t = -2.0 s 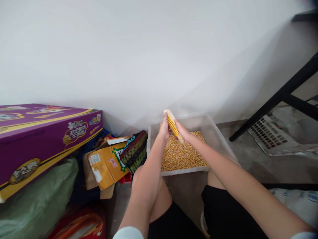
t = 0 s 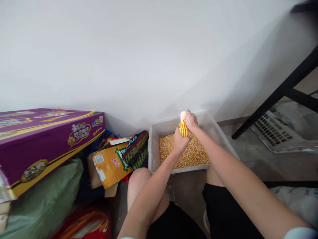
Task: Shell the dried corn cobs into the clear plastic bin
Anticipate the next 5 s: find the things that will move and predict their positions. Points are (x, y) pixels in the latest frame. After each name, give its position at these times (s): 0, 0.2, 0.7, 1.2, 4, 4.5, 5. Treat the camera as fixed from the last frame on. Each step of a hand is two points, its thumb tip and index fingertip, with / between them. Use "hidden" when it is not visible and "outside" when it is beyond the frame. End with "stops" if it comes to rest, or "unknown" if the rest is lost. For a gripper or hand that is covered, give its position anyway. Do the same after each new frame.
dried corn cob: (184, 127) (183, 129) (177, 132) (180, 133) (174, 129) (180, 127) (181, 130)
left hand: (191, 139)/(185, 131) (190, 140)/(185, 132) (188, 136)/(180, 132) (188, 142)/(181, 135) (170, 121)/(176, 125) (178, 123)/(181, 128) (178, 122)/(183, 127)
right hand: (188, 110)/(183, 117) (187, 113)/(183, 119) (185, 115)/(182, 120) (180, 114)/(178, 122) unknown

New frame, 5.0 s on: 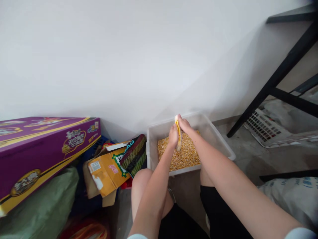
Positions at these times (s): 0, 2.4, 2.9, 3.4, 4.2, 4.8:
left hand: (175, 123)/(180, 128) (175, 125)/(181, 131) (174, 125)/(178, 128) (172, 125)/(178, 128) (169, 123)/(172, 122) (172, 123)/(172, 122)

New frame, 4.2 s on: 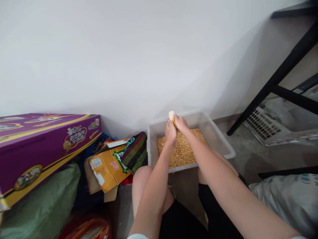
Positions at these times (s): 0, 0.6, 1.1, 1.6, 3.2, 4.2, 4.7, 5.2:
left hand: (170, 120)/(173, 119) (173, 120)/(173, 119) (172, 117)/(175, 119) (172, 119)/(175, 118) (166, 120)/(172, 123) (171, 118)/(172, 121) (163, 118)/(168, 120) unknown

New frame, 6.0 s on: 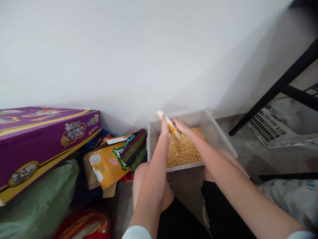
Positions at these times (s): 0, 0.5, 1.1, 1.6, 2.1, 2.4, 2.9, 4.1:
dried corn cob: (169, 124) (169, 128) (172, 127) (173, 124) (179, 122) (181, 120) (182, 117) (180, 117)
left hand: (165, 115)/(170, 118) (166, 119)/(170, 124) (170, 118)/(173, 124) (169, 114)/(174, 119) (181, 124)/(179, 117) (181, 132)/(178, 117) (186, 130)/(179, 115) (185, 129)/(178, 116)
right hand: (172, 117)/(171, 128) (171, 124)/(169, 128) (175, 123)/(171, 127) unknown

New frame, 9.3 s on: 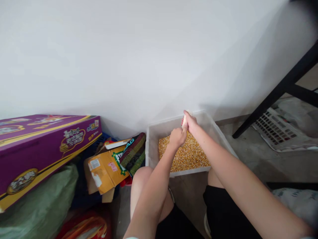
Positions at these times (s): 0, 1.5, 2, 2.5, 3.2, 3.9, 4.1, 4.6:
left hand: (187, 125)/(185, 135) (184, 127)/(184, 137) (181, 126)/(183, 135) (184, 123)/(183, 132) (185, 123)/(182, 131) (185, 125)/(182, 131) (187, 126)/(186, 137) (192, 139)/(190, 136)

